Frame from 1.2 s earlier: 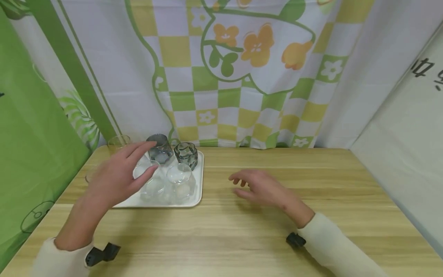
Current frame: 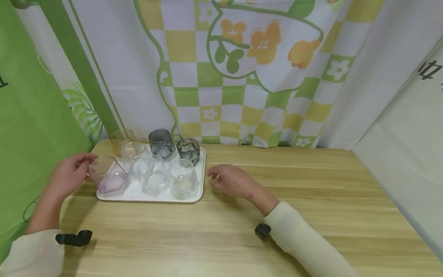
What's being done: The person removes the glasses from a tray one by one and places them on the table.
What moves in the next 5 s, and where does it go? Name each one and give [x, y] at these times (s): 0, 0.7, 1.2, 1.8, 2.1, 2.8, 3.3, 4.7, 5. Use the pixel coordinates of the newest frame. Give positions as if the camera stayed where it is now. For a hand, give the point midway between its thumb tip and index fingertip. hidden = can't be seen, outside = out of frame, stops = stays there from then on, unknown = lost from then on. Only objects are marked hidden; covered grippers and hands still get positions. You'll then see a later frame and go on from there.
white rectangular tray: [154, 175] [154, 175] [153, 175] [155, 175] [163, 176] [190, 176] [205, 177] stops
clear faceted glass: [183, 178] [183, 178] [183, 178] [184, 179] [193, 180] [221, 181] [237, 182] [242, 182] [242, 182]
dark green textured glass mug: [188, 152] [188, 152] [188, 152] [190, 151] [197, 152] [222, 154] [235, 154] stops
clear faceted glass: [154, 176] [154, 176] [154, 176] [156, 176] [164, 177] [191, 177] [206, 178] [211, 178] [211, 178]
left hand: [99, 159] [109, 172] [111, 174] [113, 175] [119, 175] [146, 175] [160, 175] [164, 174] [164, 173]
right hand: [212, 179] [207, 173] [206, 173] [208, 173] [215, 174] [240, 177] [252, 176] [257, 164] [250, 171]

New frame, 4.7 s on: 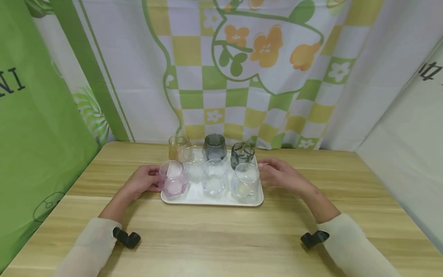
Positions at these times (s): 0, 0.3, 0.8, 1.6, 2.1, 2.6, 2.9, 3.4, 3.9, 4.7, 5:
clear faceted glass: [246, 182] [246, 182] [245, 182] [246, 181] [263, 169] [282, 157] [283, 154] stops
right hand: [261, 165] [254, 171] [248, 175] [244, 175] [260, 164] [281, 151] [284, 146] [284, 146] [284, 146] [285, 140] [270, 142]

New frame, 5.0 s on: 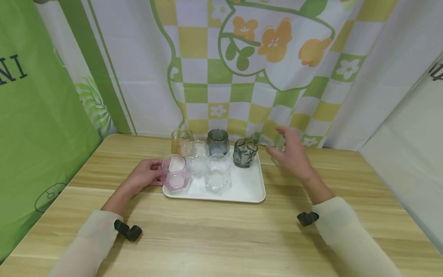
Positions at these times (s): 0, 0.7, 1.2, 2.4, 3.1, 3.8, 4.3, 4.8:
dark green textured glass mug: [245, 153] [245, 153] [245, 153] [245, 153] [245, 154] [258, 154] [281, 163] [301, 169]
right hand: [274, 139] [250, 146] [247, 146] [246, 148] [247, 149] [259, 149] [280, 158] [301, 163]

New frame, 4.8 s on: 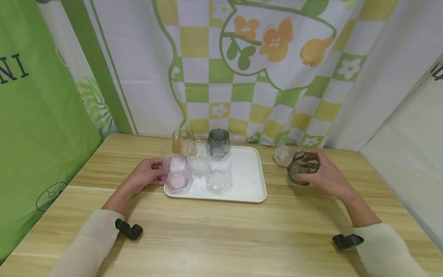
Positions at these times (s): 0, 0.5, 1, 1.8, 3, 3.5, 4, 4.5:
dark green textured glass mug: [302, 168] [317, 163] [314, 157] [312, 156] stops
right hand: [302, 163] [318, 158] [317, 152] [314, 151] [311, 151] [312, 148] [301, 143] [267, 154]

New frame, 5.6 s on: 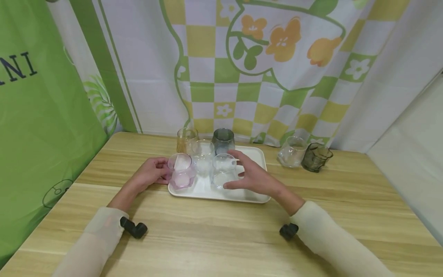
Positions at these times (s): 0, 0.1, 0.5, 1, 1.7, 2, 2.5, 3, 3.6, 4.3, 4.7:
clear faceted glass: [224, 173] [224, 173] [224, 173] [224, 173] [225, 173] [231, 171] [260, 175] [290, 175] [322, 180] [346, 177] [348, 167]
right hand: [229, 167] [227, 167] [223, 167] [222, 167] [224, 167] [231, 164] [260, 166] [289, 169] [320, 173] [347, 167] [349, 159]

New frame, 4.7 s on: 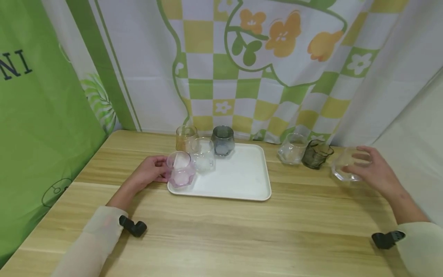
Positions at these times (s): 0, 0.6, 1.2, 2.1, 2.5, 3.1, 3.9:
right hand: [351, 156] [348, 150] [346, 149] [348, 148] [351, 143] [324, 139] [267, 143]

